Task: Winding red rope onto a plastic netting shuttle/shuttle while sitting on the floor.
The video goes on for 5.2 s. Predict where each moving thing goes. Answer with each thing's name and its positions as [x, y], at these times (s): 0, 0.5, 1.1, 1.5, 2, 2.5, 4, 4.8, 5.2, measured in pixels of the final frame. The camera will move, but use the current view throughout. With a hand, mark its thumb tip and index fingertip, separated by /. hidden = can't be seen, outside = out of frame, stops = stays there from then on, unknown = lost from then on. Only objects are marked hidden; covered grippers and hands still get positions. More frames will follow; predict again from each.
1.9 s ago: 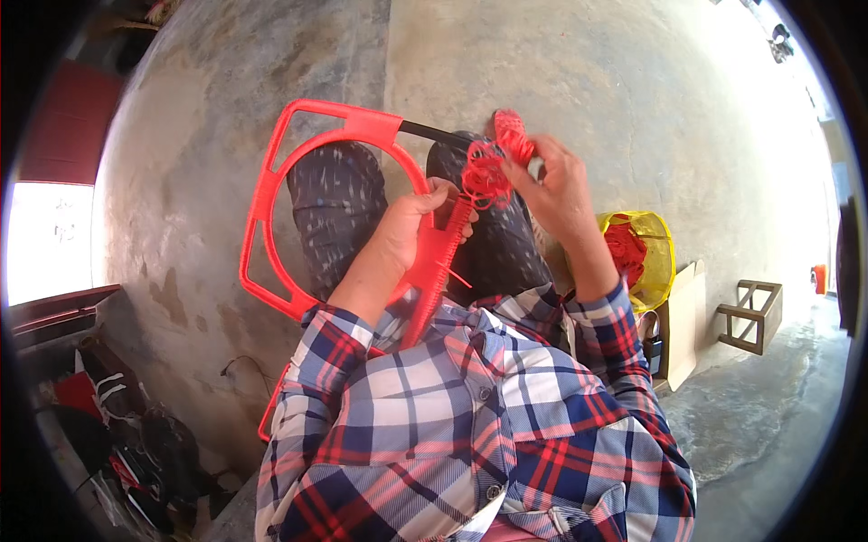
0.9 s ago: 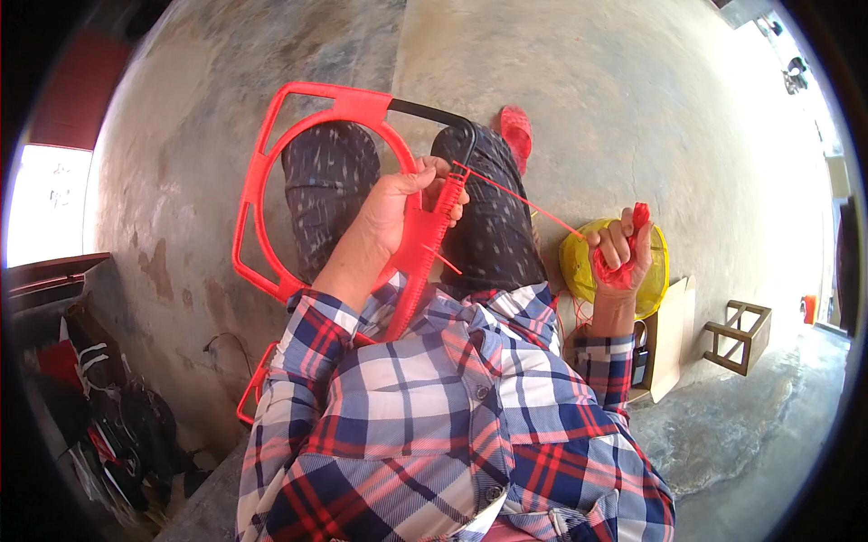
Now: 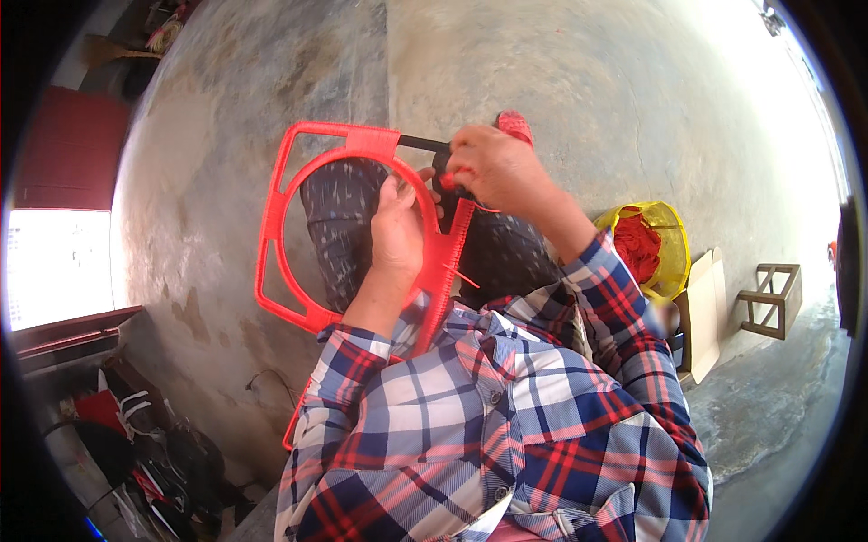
bundle of red rope: [454, 176] [450, 171] [654, 209] [545, 226] [557, 224] [469, 156] [571, 215] [453, 168] [526, 191]
left hand: [409, 186]/[414, 166] [417, 180]/[452, 172] [443, 199]/[458, 196] [444, 198]/[457, 189] [430, 186]/[456, 189] [435, 187]/[466, 196] [430, 183]/[456, 189] [417, 181]/[457, 174] [428, 185]/[460, 182]
right hand: [462, 171]/[455, 164] [480, 201]/[494, 199] [653, 184]/[647, 167] [532, 233]/[531, 226] [560, 220]/[548, 195] [461, 178]/[454, 161] [569, 201]/[565, 202] [487, 200]/[492, 196] [540, 181]/[528, 164]

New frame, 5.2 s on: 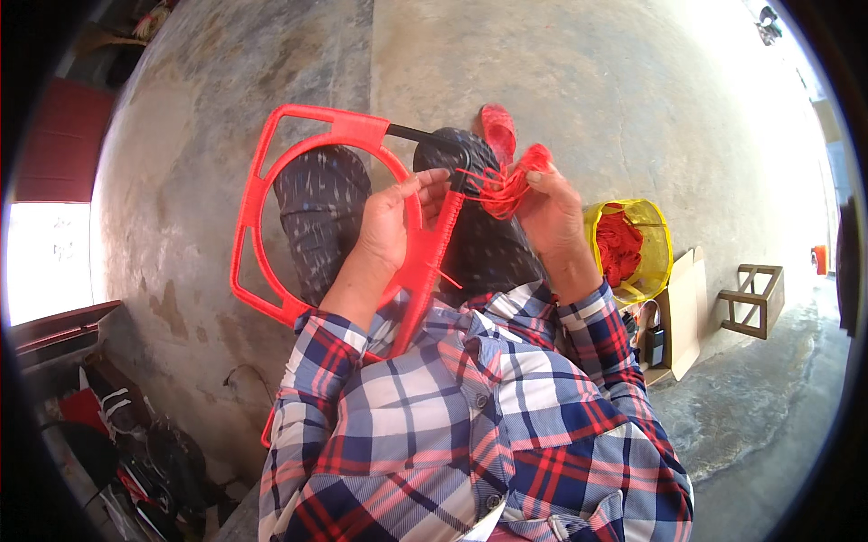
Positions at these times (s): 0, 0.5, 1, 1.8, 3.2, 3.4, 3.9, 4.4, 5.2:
bundle of red rope: [513, 184] [568, 175] [501, 199] [497, 257] [514, 220] [527, 237] [496, 141] [435, 159] [525, 210]
left hand: [412, 176]/[444, 174] [424, 183]/[456, 189] [436, 190]/[458, 183] [423, 177]/[454, 186] [423, 176]/[458, 185] [417, 177]/[449, 184] [393, 175]/[419, 167] [397, 168]/[445, 163] [438, 193]/[460, 194]
right hand: [527, 175]/[515, 156] [601, 161]/[582, 148] [487, 188]/[485, 176] [513, 265]/[496, 244] [499, 216]/[502, 233] [509, 238]/[520, 256] [509, 151]/[502, 133] [484, 181]/[488, 169] [504, 207]/[501, 199]

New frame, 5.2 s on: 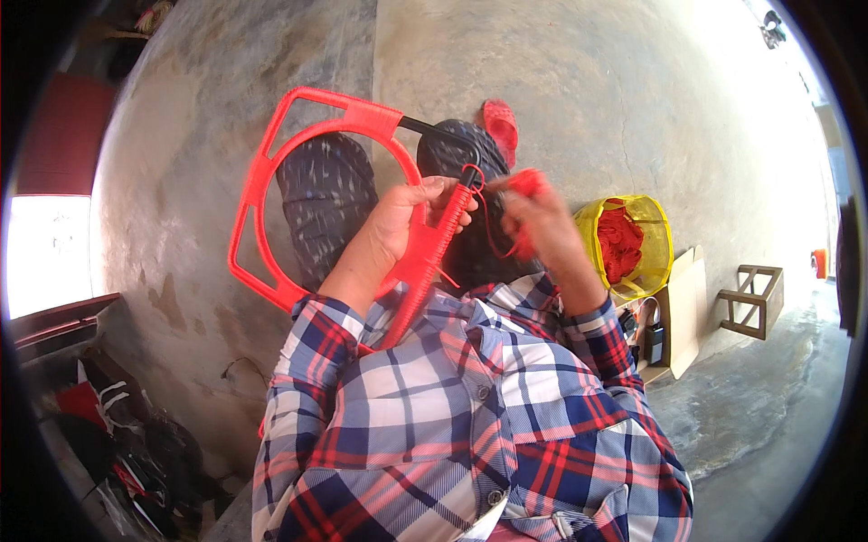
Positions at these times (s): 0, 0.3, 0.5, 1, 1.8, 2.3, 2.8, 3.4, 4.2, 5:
bundle of red rope: [526, 201] [531, 206] [609, 189] [486, 233] [488, 168] [649, 204] [531, 230] [515, 208] [478, 182] [470, 185]
left hand: [439, 182]/[462, 184] [433, 175]/[457, 174] [428, 168]/[453, 179] [426, 164]/[459, 181] [434, 165]/[464, 184] [428, 166]/[456, 182] [412, 156]/[451, 161] [411, 157]/[453, 159] [373, 154]/[390, 145] outside
right hand: [506, 197]/[502, 189] [511, 215]/[512, 207] [601, 171]/[595, 164] [506, 237]/[486, 216] [523, 155]/[522, 143] [657, 185]/[648, 174] [531, 217]/[533, 233] [505, 193]/[499, 196] [455, 159]/[447, 166] [452, 165]/[447, 173]

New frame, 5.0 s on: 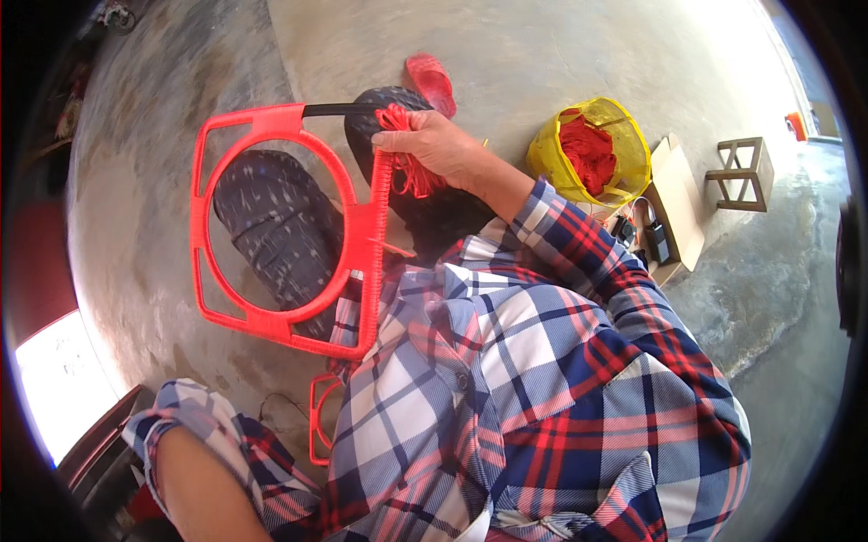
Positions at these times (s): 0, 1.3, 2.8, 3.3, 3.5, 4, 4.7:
red plastic frame with ring and black bar: [362, 228] [362, 227] [366, 236] [367, 240] [367, 254] [368, 229] [376, 233]
bundle of red rope: [404, 149] [402, 150] [414, 149] [414, 152] [415, 154] [416, 150] [455, 151]
left hand: outside outside [349, 207]/[370, 195] [358, 206]/[374, 199] [371, 213]/[381, 189] [359, 161]/[393, 153] [353, 158]/[388, 153]
right hand: [377, 136]/[376, 147] [378, 140]/[378, 149] [390, 139]/[387, 145] [389, 144]/[389, 152] [390, 146]/[391, 152] [395, 138]/[394, 152] [437, 138]/[432, 139]

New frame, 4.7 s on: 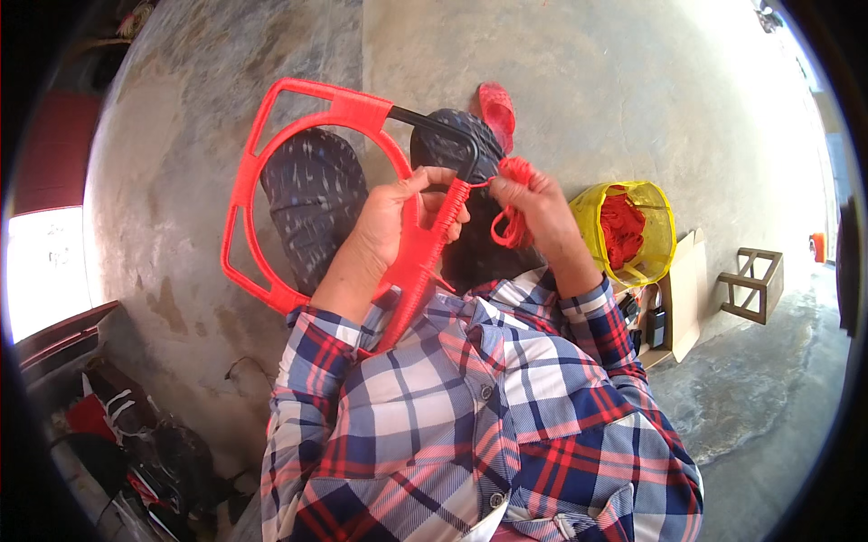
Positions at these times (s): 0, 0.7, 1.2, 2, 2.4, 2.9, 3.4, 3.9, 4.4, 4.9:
bundle of red rope: [513, 196] [472, 137] [534, 181] [526, 203] [525, 233] [487, 231] [474, 133] [629, 233] [582, 206] [459, 148]
left hand: [421, 172]/[453, 178] [395, 162]/[434, 153] [422, 174]/[453, 179] [430, 183]/[452, 166] [432, 172]/[453, 168] [416, 163]/[452, 177] [428, 171]/[464, 184] [405, 159]/[443, 166] [398, 159]/[435, 164] [393, 163]/[429, 155]
right hand: [501, 179]/[496, 178] [496, 130]/[496, 115] [531, 189]/[536, 185] [516, 217]/[515, 206] [518, 251]/[506, 238] [484, 239]/[470, 215] [468, 147]/[460, 128] [663, 229]/[646, 219] [579, 186]/[572, 184] [450, 152]/[451, 137]

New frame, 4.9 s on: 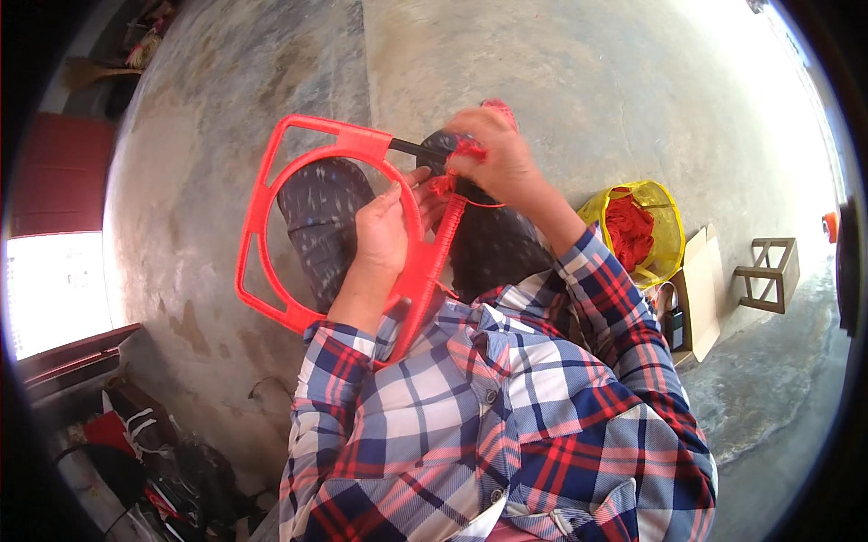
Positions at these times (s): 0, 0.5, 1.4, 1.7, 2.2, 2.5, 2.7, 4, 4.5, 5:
bundle of red rope: [458, 163] [447, 151] [672, 311] [674, 215] [449, 172] [467, 160] [505, 196] [537, 176] [449, 162] [575, 192]
left hand: [397, 181]/[431, 172] [399, 171]/[463, 185] [427, 192]/[454, 186] [410, 180]/[441, 181] [416, 181]/[453, 187] [420, 179]/[457, 189] [411, 178]/[450, 187] [399, 182]/[439, 185] [396, 183]/[441, 174] [412, 188]/[451, 187]
right hand: [450, 167]/[449, 153] [476, 199]/[473, 186] [686, 321]/[675, 292] [684, 203]/[668, 175] [470, 182]/[450, 138] [455, 170]/[451, 164] [525, 181]/[525, 160] [537, 167]/[535, 165] [497, 163]/[498, 146] [588, 197]/[588, 185]

